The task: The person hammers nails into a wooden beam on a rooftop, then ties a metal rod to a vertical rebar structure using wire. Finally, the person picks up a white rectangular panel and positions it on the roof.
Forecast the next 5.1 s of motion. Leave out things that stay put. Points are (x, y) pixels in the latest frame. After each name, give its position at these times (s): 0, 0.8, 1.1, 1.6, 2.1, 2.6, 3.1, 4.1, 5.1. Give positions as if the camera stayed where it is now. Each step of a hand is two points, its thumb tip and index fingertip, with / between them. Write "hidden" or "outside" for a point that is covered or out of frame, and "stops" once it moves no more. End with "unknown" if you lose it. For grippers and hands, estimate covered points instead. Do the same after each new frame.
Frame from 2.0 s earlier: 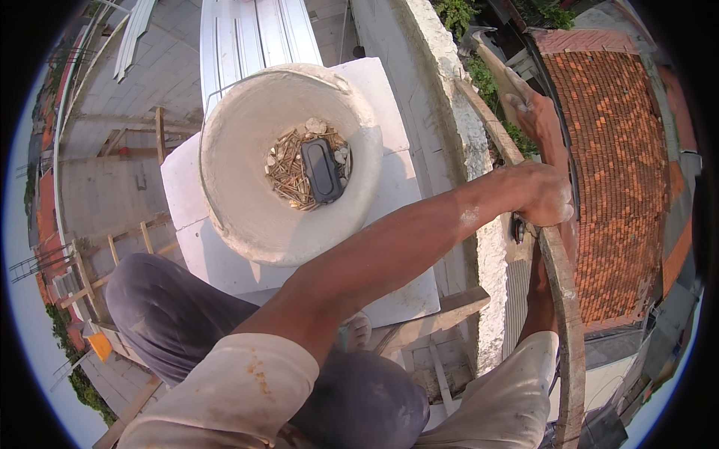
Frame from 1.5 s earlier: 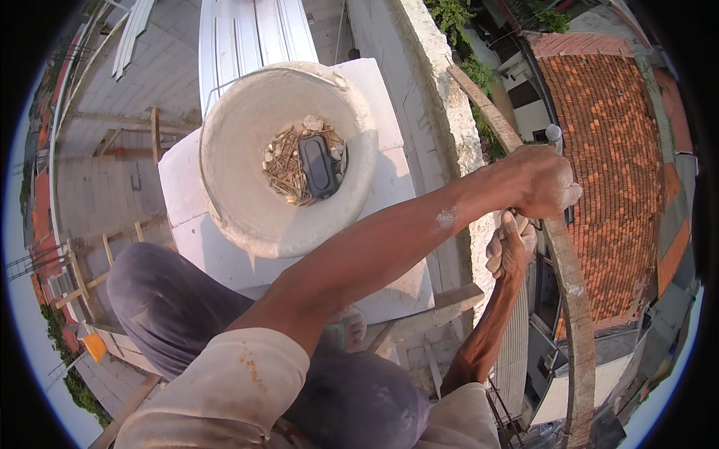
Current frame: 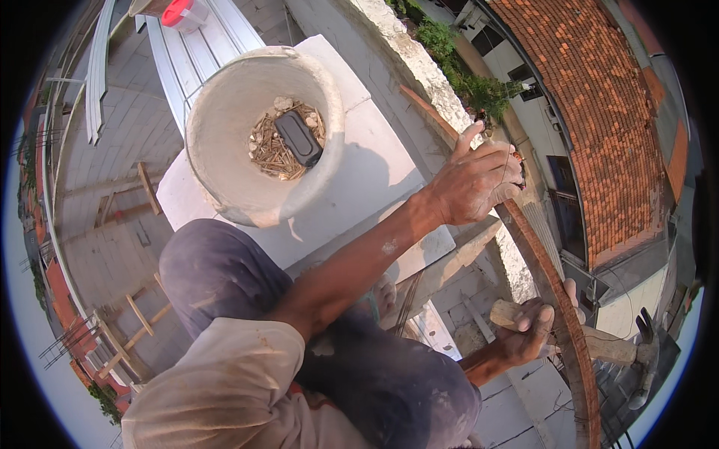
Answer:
claw hammer with wooden handle: (601, 348) (558, 314) (520, 306) (480, 289) (493, 299) (470, 195) (425, 149) (394, 121) (401, 148)
long reddish-brown wooden plank: (556, 297) (585, 421) (623, 403) (616, 391) (592, 293) (582, 275) (580, 273) (578, 260) (591, 253)
left hand: (518, 190)/(516, 181) (532, 194)/(517, 201) (538, 181)/(523, 183) (551, 192)/(531, 197) (576, 223)/(552, 230) (575, 231)/(556, 230) (575, 234)/(557, 236) (578, 236)/(562, 235) (587, 222)/(569, 223)
right hand: (552, 306)/(570, 282) (519, 296)/(533, 288) (486, 315)/(483, 314) (454, 313)/(455, 308) (473, 326)/(485, 322) (469, 212)/(482, 200) (429, 158)/(434, 159) (438, 161)/(443, 162) (558, 226)/(559, 228)

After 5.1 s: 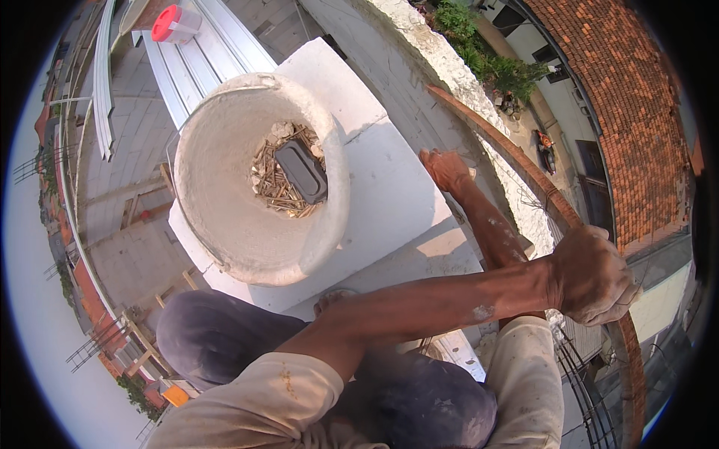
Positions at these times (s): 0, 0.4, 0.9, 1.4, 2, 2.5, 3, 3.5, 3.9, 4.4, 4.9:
claw hammer with wooden handle: (425, 156) (420, 153) (424, 154) (428, 155) (427, 151) (430, 144) (433, 137) (437, 130) (436, 126) (428, 128) (476, 174)
left hand: (625, 288)/(606, 286) (624, 293)/(606, 290) (622, 297)/(604, 290) (624, 297)/(608, 291) (620, 302)/(604, 295) (619, 302)/(601, 294) (623, 301)/(603, 293) (621, 294)/(603, 287) (622, 294)/(602, 288) (630, 291)/(606, 288) (623, 300)/(602, 289)
right hand: (593, 249)/(593, 249) (593, 250)/(593, 249) (588, 244)/(589, 242) (442, 160)/(451, 154) (442, 153)/(449, 154) (446, 156)/(451, 156) (447, 153)/(457, 148) (441, 153)/(449, 151) (437, 146)/(453, 141) (424, 153)/(441, 148) (477, 201)/(481, 213)

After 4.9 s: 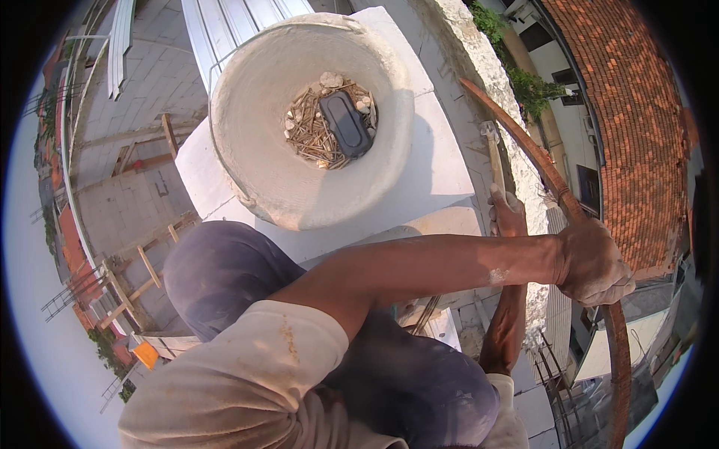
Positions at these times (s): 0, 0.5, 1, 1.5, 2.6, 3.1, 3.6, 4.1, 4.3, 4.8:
claw hammer with wooden handle: (497, 168) (437, 206) (409, 201) (406, 230) stops
long reddish-brown wooden plank: (612, 312) (611, 310) (604, 326) (574, 342) outside outside outside outside outside hidden
left hand: (619, 299)/(600, 287) (616, 286)/(599, 280) (616, 291)/(595, 282) (598, 298)/(579, 290) unknown
right hand: (492, 193)/(492, 206) (418, 266)/(431, 248) (404, 276)/(429, 255) (528, 345)/(566, 337) (577, 368)/(571, 339) (590, 352)/(580, 328) (588, 363)/(576, 343) (583, 356)/(572, 332) (580, 378)/(565, 349) unknown

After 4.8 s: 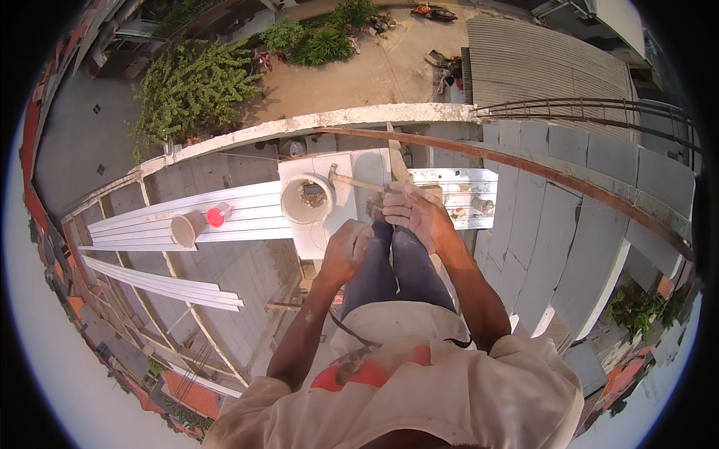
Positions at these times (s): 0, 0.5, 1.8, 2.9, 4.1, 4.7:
thin metal tie wire: hidden hidden (331, 188) (401, 197) (348, 241) hidden
left hand: (368, 233)/(368, 233) (280, 232)/(295, 237) (264, 189)/(255, 179) (387, 210)/(398, 202) (315, 201)/(324, 210) (294, 144)/(314, 158)
right hand: (412, 186)/(392, 185) (394, 231)/(396, 232) (396, 203)/(389, 187) (405, 135)/(389, 146) (360, 267)/(360, 255) (425, 311)/(417, 297)

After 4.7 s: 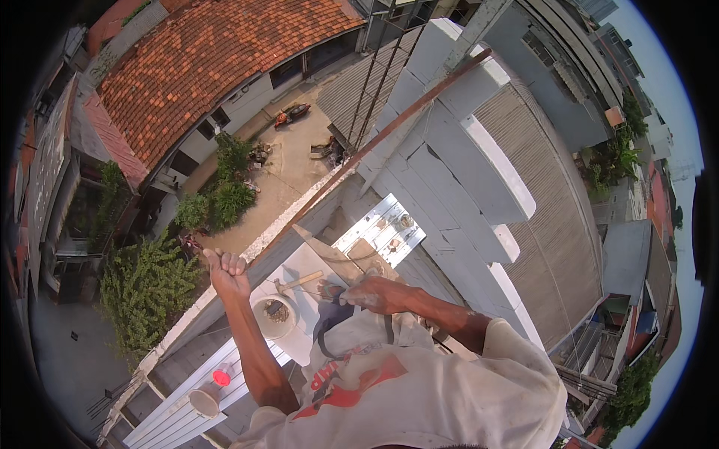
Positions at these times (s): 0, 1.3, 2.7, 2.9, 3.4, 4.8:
long reddish-brown wooden plank: (388, 129) (388, 129) (422, 65) (421, 64) (429, 64) (431, 69)
left hand: (206, 251)/(220, 253) (429, 147)/(436, 161) (449, 77)/(436, 42) (455, 78)/(437, 42) (457, 74)/(440, 45) (458, 83)/(437, 44)
right hand: (358, 304)/(346, 300) (457, 251)/(452, 243) (496, 49)/(490, 55) (497, 46)/(499, 54) (513, 55)/(506, 54) (498, 72)/(486, 60)

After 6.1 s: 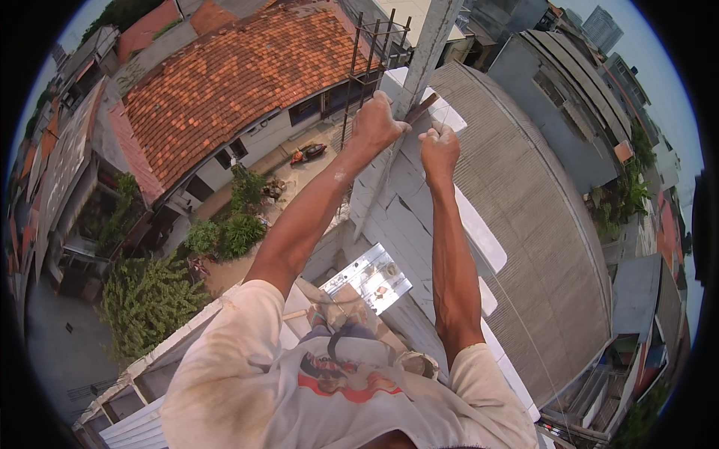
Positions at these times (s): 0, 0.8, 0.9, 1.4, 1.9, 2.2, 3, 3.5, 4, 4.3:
long reddish-brown wooden plank: (412, 114) (365, 161) (369, 160) (414, 114) (366, 162) (369, 158) (371, 154) (367, 157) stops
thin metal tie wire: (431, 121) (409, 130) (415, 127) (419, 122) (425, 122) (421, 122) (425, 139) (439, 120) (427, 106) (460, 140)
left hand: (406, 128)/(384, 103) (403, 137)/(404, 133) (401, 135)/(402, 127) (413, 121)/(400, 96) (419, 124)/(406, 106) (428, 118)/(410, 110) (421, 119)/(416, 111) (423, 119)/(401, 94) stops
right hand: (430, 131)/(431, 125) (409, 121)/(422, 124) (413, 123)/(426, 123) (419, 123)/(423, 124) (423, 128)/(430, 131) (422, 131)/(428, 133) (430, 134)/(434, 134) (451, 128)/(457, 131) (428, 106)/(434, 114) (422, 125)/(428, 133)

